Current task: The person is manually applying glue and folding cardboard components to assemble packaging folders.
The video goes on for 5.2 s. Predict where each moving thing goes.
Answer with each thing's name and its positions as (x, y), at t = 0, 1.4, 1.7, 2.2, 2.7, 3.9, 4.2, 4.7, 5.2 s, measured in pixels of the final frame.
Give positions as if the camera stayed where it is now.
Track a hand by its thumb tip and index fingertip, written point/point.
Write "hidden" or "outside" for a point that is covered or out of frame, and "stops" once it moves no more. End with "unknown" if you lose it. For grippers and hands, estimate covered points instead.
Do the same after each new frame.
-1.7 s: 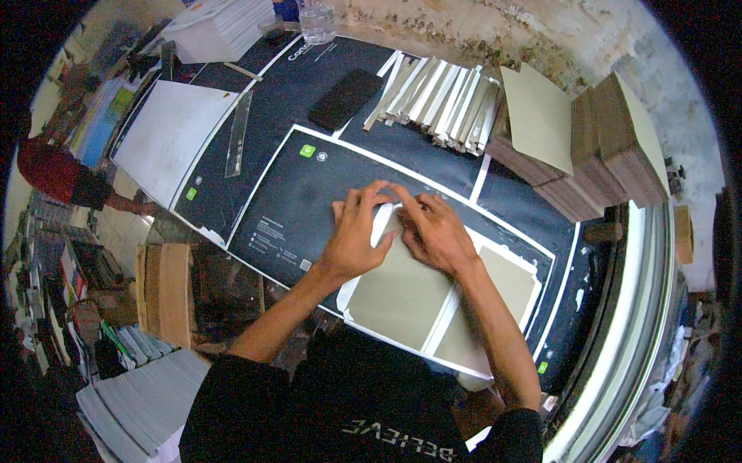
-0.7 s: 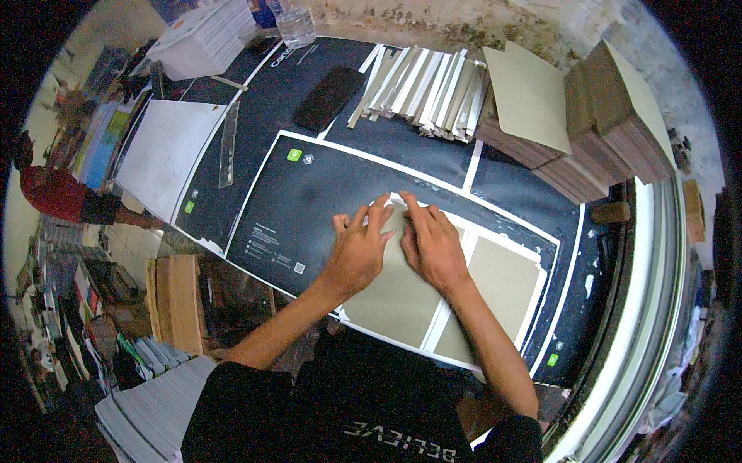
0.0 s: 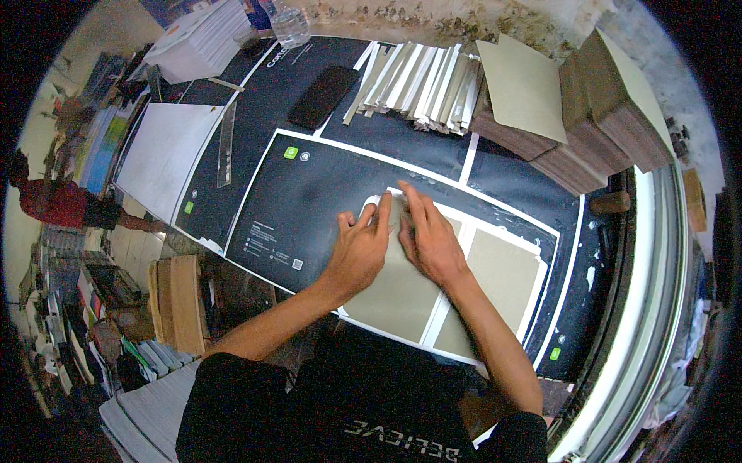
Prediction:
black smartphone: (322, 96) (322, 96) (322, 96) (322, 96) (322, 96) (318, 98) (353, 148) (363, 158) (376, 168)
left hand: (388, 233)/(384, 197) (384, 229)/(348, 181) (384, 229)/(350, 181) (385, 229)/(353, 182) (368, 210)/(338, 180) (323, 133)/(292, 102) (354, 191)/(319, 142) (366, 209)/(329, 155) (379, 220)/(339, 160)
right hand: (404, 227)/(403, 181) (393, 222)/(391, 167) (395, 226)/(397, 172) (397, 224)/(389, 171) (412, 214)/(397, 186) (392, 207)/(395, 194) (411, 128)/(410, 117) (414, 125)/(408, 114) (430, 133)/(415, 117)

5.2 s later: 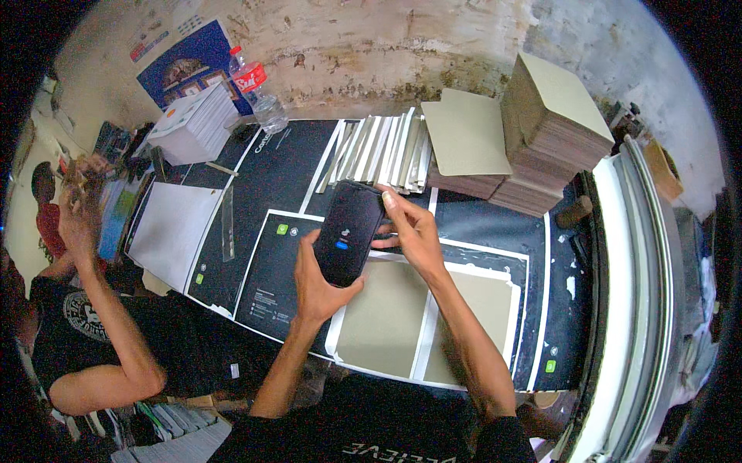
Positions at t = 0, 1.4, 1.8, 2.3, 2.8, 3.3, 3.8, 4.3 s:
black smartphone: (348, 234) (310, 199) (301, 200) (289, 201) (304, 201) stops
left hand: (360, 277)/(320, 231) (335, 234)/(289, 205) (324, 223)/(284, 210) (323, 222)/(279, 211) (329, 231)/(285, 211) stops
right hand: (387, 198)/(376, 186) (340, 210)/(363, 169) (326, 225)/(335, 174) (319, 211)/(335, 156) (332, 202)/(357, 146) (334, 201)/(363, 141) (336, 211)/(350, 152) (335, 209)/(352, 144)

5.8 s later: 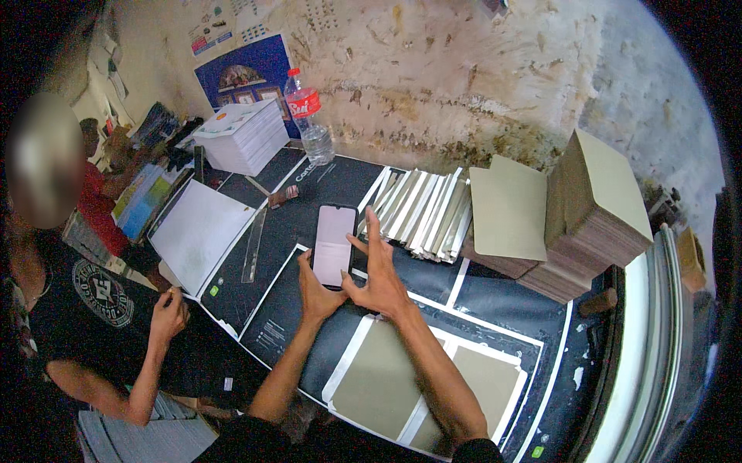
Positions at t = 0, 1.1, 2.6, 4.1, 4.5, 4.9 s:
black smartphone: (334, 247) (337, 248) (340, 249) (341, 250) (335, 243) (331, 205)
left hand: (350, 279)/(314, 251) (348, 281)/(312, 251) (359, 283)/(317, 249) (356, 285)/(318, 248) (351, 278)/(313, 245) (341, 229)/(309, 202)
right hand: (347, 277)/(374, 212) (340, 280)/(369, 212) (349, 269)/(391, 203) (362, 260)/(392, 208) (384, 241)/(384, 247) (397, 223)/(395, 236)

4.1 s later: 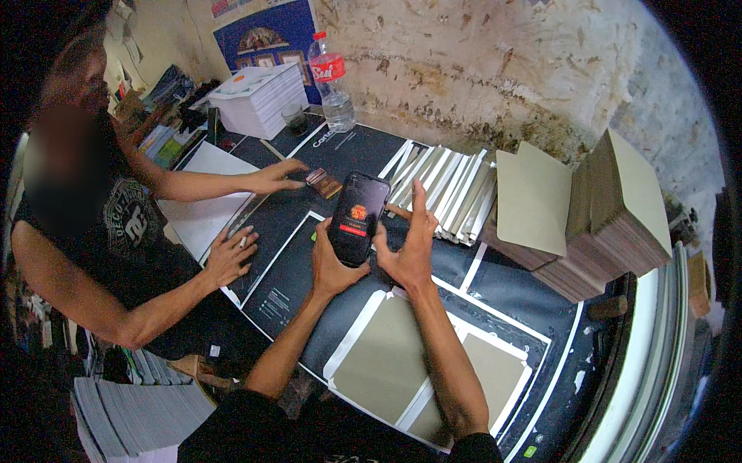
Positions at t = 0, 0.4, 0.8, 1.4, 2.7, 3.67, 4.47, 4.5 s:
grey cardboard folder cover with white edges: (432, 370) (432, 370) (432, 370) (432, 370) (401, 383) (274, 261) (264, 267) (264, 267)
black smartphone: (357, 220) (351, 213) (349, 174) stops
left hand: (368, 258)/(333, 217) (364, 251)/(327, 213) (357, 200)/(326, 170) (377, 317)/(366, 275) (343, 391)/(346, 384) (213, 249)/(195, 244) (527, 284)/(523, 270) (530, 287)/(528, 274)
right hand: (378, 233)/(416, 181) (403, 215)/(403, 221) (419, 198)/(415, 211) (395, 276)/(414, 207) (369, 386)/(372, 331) (461, 330)/(463, 327) (529, 296)/(526, 282) (534, 299)/(530, 285)

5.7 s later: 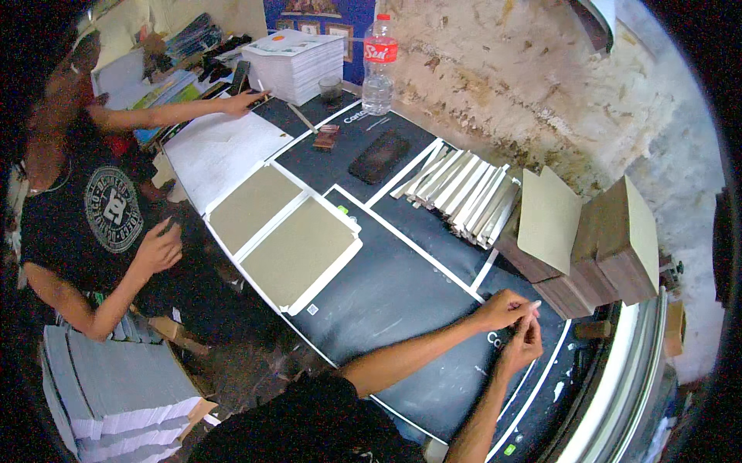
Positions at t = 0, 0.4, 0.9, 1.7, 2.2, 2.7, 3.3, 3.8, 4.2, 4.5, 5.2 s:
grey cardboard folder cover with white edges: (278, 231) (278, 231) (278, 231) (341, 288) (388, 331) (389, 347) (391, 348) (393, 350) (389, 350) stops
left hand: (537, 305)/(535, 317) (537, 319)/(532, 319) (520, 330)/(516, 319) (384, 349)/(378, 312) (399, 314)/(426, 268) (401, 333)/(417, 288) (392, 368)/(433, 303) (388, 371)/(424, 300) (343, 341)/(380, 273) (342, 342)/(368, 279) (333, 336)/(353, 267)
right hand: (526, 315)/(525, 312) (539, 318)/(527, 323) (542, 317)/(533, 317) (528, 309)/(523, 310) (512, 306)/(511, 309) (420, 347)/(442, 286) (414, 349)/(435, 317) (400, 345)/(449, 304) (402, 344)/(433, 316) (364, 325)/(405, 281) (337, 309)/(371, 270)

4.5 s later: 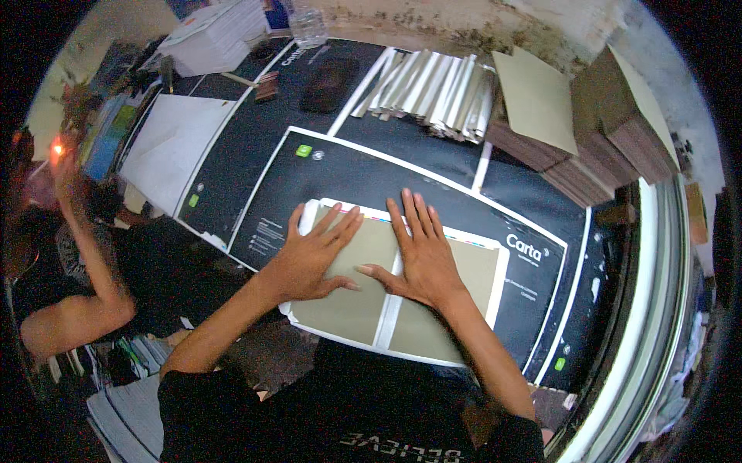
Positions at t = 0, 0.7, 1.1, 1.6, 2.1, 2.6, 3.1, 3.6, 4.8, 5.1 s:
grey cardboard folder cover with white edges: (394, 285) (392, 286) (393, 284) (391, 285) (441, 213) (424, 267) (427, 274) (420, 279) stops
left hand: (351, 291)/(357, 213) (339, 287)/(337, 206) (350, 272)/(341, 207) (440, 272)/(450, 233) (262, 137)/(336, 126) (342, 97)/(325, 68) (434, 257)/(448, 204) (425, 306)/(464, 226) (379, 278)/(390, 184) (378, 283)/(393, 191)
right hand: (368, 265)/(398, 203) (333, 256)/(358, 203) (419, 287)/(480, 236) (527, 274)/(527, 251) (513, 273)/(520, 251) (491, 274)/(499, 245) (491, 278)/(501, 242) (461, 291)/(489, 255) (384, 258)/(397, 214) (402, 257)/(436, 213)

